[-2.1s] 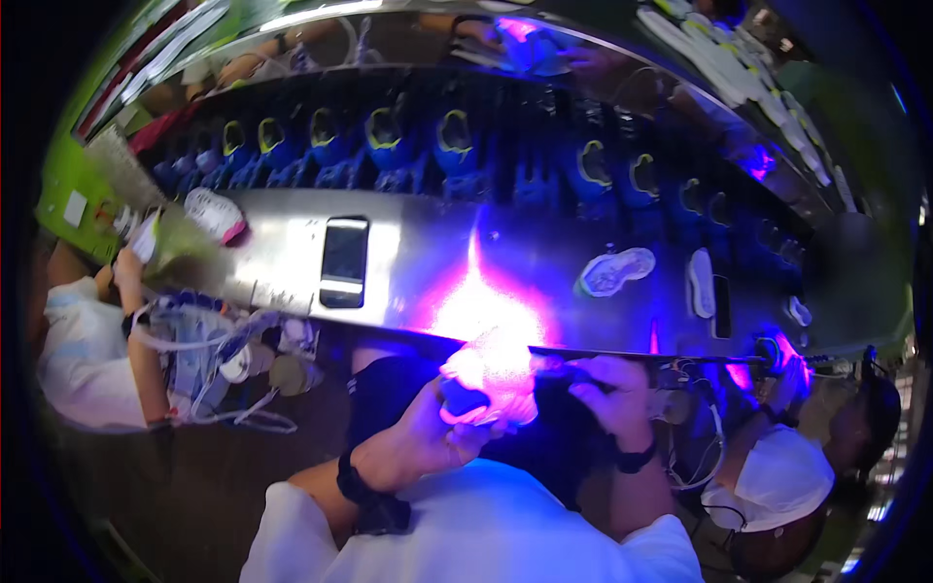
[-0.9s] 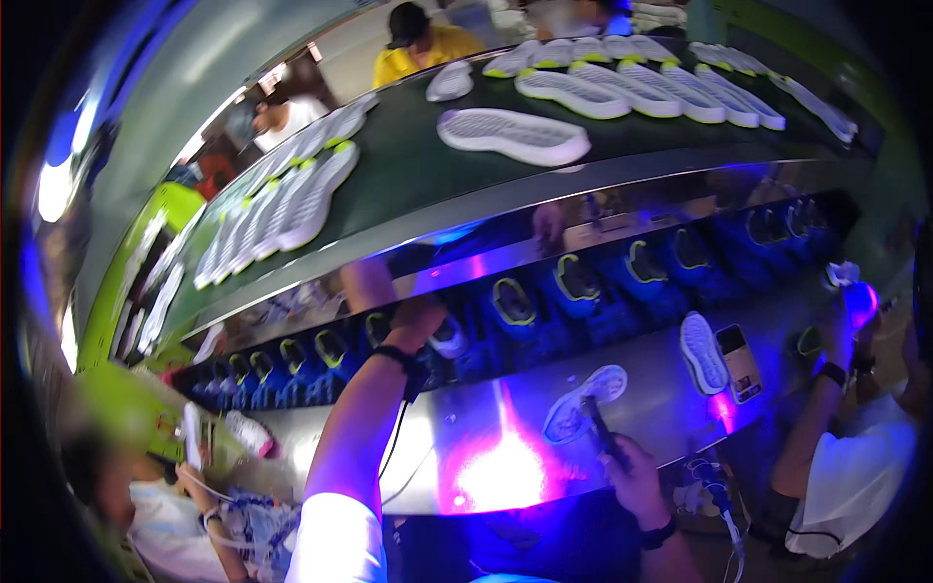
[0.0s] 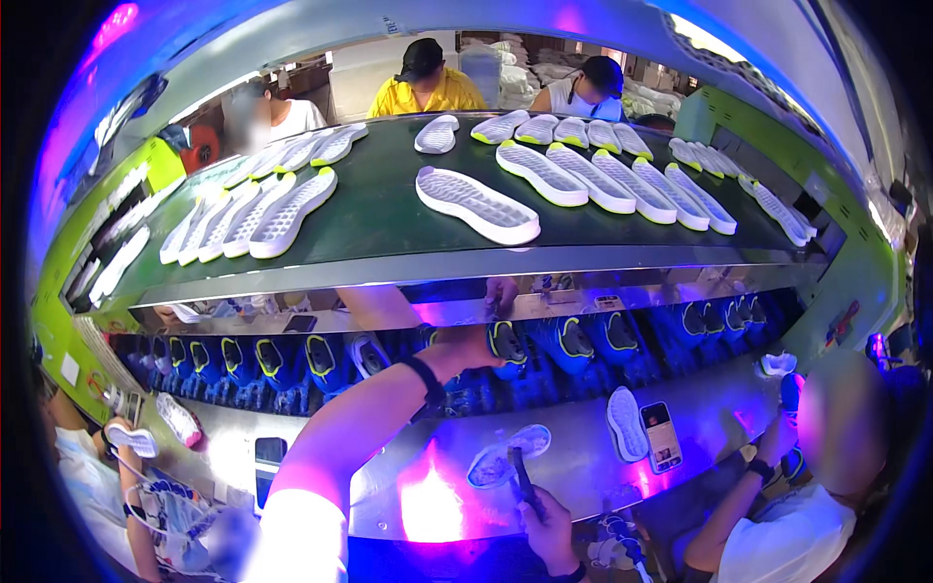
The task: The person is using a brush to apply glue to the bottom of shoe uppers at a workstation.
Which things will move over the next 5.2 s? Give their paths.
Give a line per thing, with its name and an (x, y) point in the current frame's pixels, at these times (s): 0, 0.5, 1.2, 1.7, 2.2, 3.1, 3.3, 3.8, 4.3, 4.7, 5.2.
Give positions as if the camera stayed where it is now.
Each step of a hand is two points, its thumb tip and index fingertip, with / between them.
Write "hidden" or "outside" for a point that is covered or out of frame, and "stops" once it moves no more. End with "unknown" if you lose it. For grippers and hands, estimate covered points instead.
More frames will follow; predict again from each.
black-handled glue brush: (523, 481) (514, 475) (534, 486) (494, 531) (462, 532) (478, 577) outside outside outside (522, 553) (512, 525)
blue shoe upper with lime collar: (506, 350) (495, 371) (372, 518) (340, 559) (375, 570) (370, 569) (374, 571) (385, 571) (391, 557) (380, 530) (390, 519)
left hand: (500, 369)/(479, 314) (501, 392)/(487, 329) (436, 521)/(411, 487) (410, 566)/(372, 517) outside outside/(405, 579) outside/(415, 574) outside/(423, 555) (457, 564)/(424, 521) (458, 544)/(424, 492) (406, 549)/(406, 487)
right hand: (522, 505)/(525, 487) (510, 499)/(514, 483) (529, 515)/(533, 496) (499, 550)/(499, 533) (468, 546)/(472, 533) outside/(483, 575) outside outside outside (527, 571)/(527, 549) (504, 552)/(506, 533)

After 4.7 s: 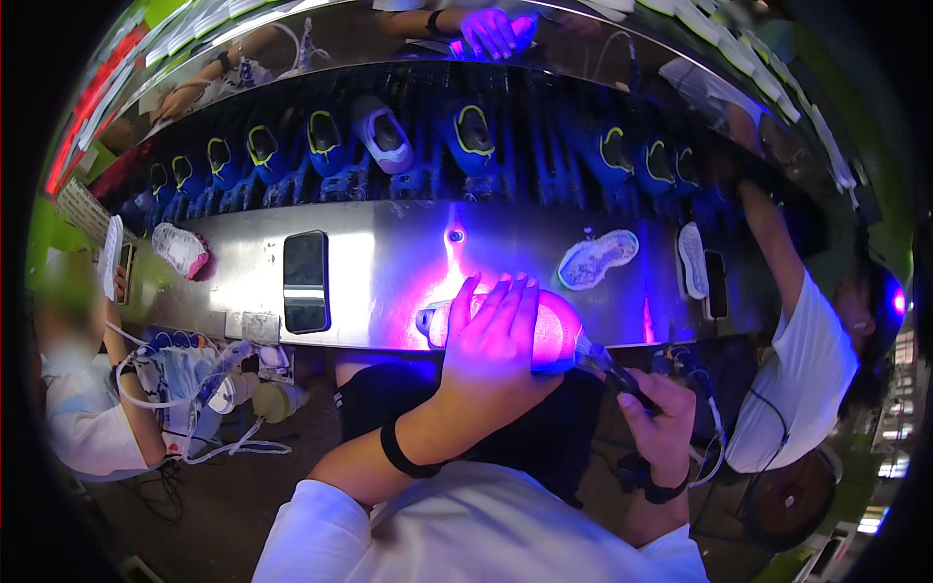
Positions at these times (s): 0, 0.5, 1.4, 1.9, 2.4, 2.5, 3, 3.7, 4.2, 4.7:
black-handled glue brush: (618, 376) (593, 345) (580, 363) (584, 394) (597, 430) (595, 429) (582, 410) (591, 409) (557, 393) (619, 279)
blue shoe upper with lime collar: (506, 328) (513, 315) (506, 393) (510, 384) (488, 386) (474, 391) (465, 412) (501, 410) (454, 355) (490, 296)
left hand: (555, 359)/(535, 284) (479, 368)/(496, 282) (505, 444)/(499, 361) (519, 407)/(486, 343) (495, 399)/(473, 336) (477, 393)/(455, 337) (418, 384)/(462, 397) (458, 378)/(507, 403) (451, 409)/(435, 288) (494, 304)/(485, 244)
right hand: (619, 400)/(625, 371) (582, 377)/(583, 355) (588, 386)/(586, 360) (587, 413)/(584, 390) (598, 451)/(597, 427) (595, 448)/(596, 424) (588, 434)/(589, 402) (571, 418)/(574, 391) (556, 415)/(555, 386) (615, 311)/(612, 293)

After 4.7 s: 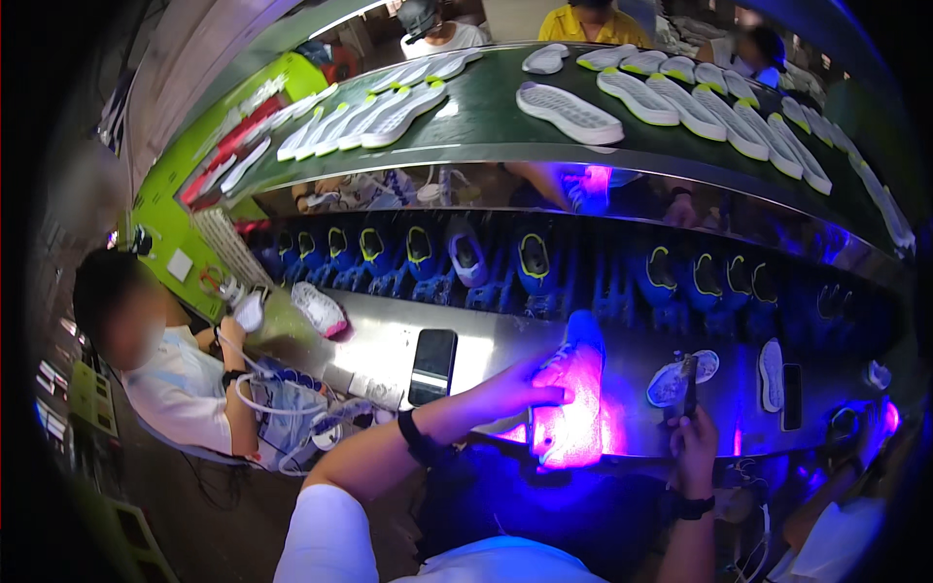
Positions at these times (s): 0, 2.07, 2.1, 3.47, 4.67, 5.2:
black-handled glue brush: (690, 388) (682, 392) (682, 392) (611, 453) (614, 496) (626, 505)
blue shoe upper with lime collar: (570, 394) (508, 264) stops
blue shoe upper with lime collar: (707, 284) (606, 382) (596, 393) (538, 466) (541, 464) (560, 453)
left hand: (570, 398)/(574, 353) (565, 443)/(602, 380) (543, 456)/(587, 403) (525, 515)/(536, 486) (539, 504)/(557, 471) (569, 495)/(581, 448)
right hand: (683, 417)/(683, 401) (666, 420)/(675, 401) (667, 420)/(676, 402) (609, 468)/(616, 456) (616, 508)/(620, 492) (618, 521)/(620, 506)

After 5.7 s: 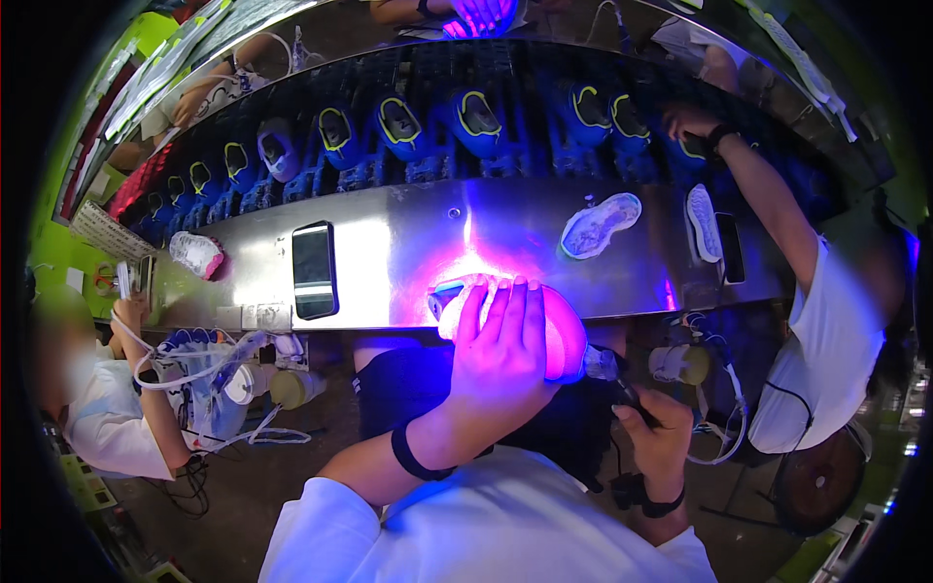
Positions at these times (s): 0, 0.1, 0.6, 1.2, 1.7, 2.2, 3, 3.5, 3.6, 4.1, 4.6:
black-handled glue brush: (621, 385) (632, 376) (638, 324) (582, 310) (578, 332) (593, 306) (602, 405) (628, 392) (632, 392) (633, 360) (597, 358)
blue shoe upper with lime collar: (513, 328) (509, 318) (488, 287) (492, 357) (512, 370) (545, 357) (493, 369) (485, 368) (487, 377) (507, 385) (478, 391)
left hand: (561, 349)/(534, 286) (566, 341)/(535, 276) (541, 322)/(522, 233) (507, 416)/(487, 310) (503, 409)/(487, 329) (537, 404)/(521, 328) (498, 381)/(478, 322) (498, 366)/(475, 319) (493, 361)/(482, 327) (466, 347)/(513, 380) (459, 365)/(513, 396)
right hand: (614, 411)/(625, 388) (626, 400)/(638, 374) (627, 345)/(634, 318) (588, 336)/(588, 311) (586, 354)/(585, 332) (597, 332)/(597, 311) (606, 420)/(605, 398) (628, 413)/(627, 386) (631, 415)/(631, 388) (640, 382)/(640, 350) (590, 379)/(589, 347)

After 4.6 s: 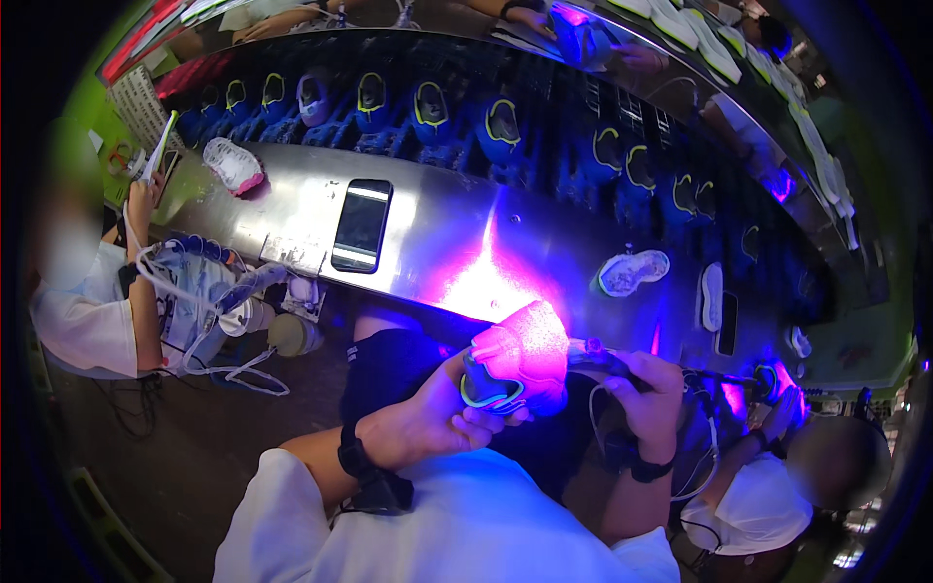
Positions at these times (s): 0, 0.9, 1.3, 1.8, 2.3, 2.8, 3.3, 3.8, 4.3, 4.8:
black-handled glue brush: (612, 364) (594, 358) (641, 289) (629, 303) (634, 313) (633, 308) (624, 304) (637, 312) (628, 348) (556, 327)
blue shoe upper with lime collar: (518, 361) (525, 304) (508, 284) (515, 142) (499, 130) stops
blue shoe upper with lime collar: (639, 178) (639, 178) (639, 178) (639, 178) (639, 178) (639, 178) (629, 170) (576, 295) (556, 313) (493, 341)
left hand: (485, 339)/(532, 380) (516, 354)/(519, 252) (503, 309)/(514, 240) (544, 121)/(518, 102) (580, 156)/(566, 124) (575, 181)/(578, 119) (603, 208)/(608, 145) (500, 327)/(538, 298) (519, 331)/(557, 283) (485, 410)/(498, 375)
right hand: (600, 383)/(609, 353) (589, 364)/(603, 338) (624, 322)/(630, 300) (617, 332)/(627, 306) (622, 339)/(630, 315) (621, 334)/(627, 313) (609, 329)/(617, 308) (626, 335)/(632, 316) (621, 368)/(629, 350) (560, 346)/(566, 333)

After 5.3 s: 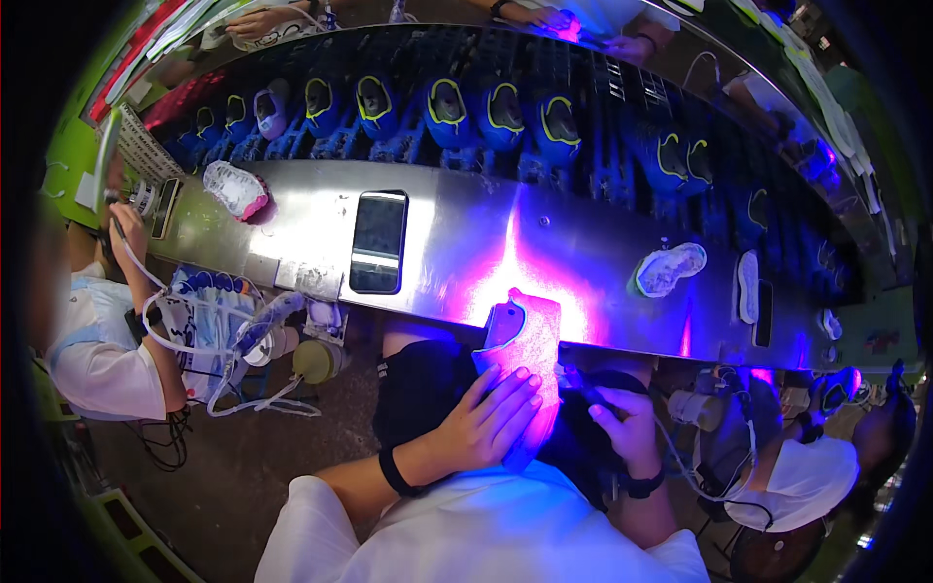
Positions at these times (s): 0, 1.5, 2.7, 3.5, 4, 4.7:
black-handled glue brush: (592, 394) (623, 394) (655, 349) (648, 362) (633, 389) (655, 421)
blue shoe upper with lime collar: (522, 364) (598, 365) (595, 284) (590, 396) (609, 382) (594, 383)
left hand: (518, 426)/(533, 397) (579, 394)/(584, 336) (547, 324)/(574, 244) (561, 444)/(554, 322) (571, 392)/(559, 334) (581, 376)/(554, 308)
right hand: (587, 411)/(589, 389) (617, 414)/(615, 393) (639, 368)/(644, 346) (645, 388)/(646, 358) (631, 404)/(632, 383) (648, 440)/(652, 418)

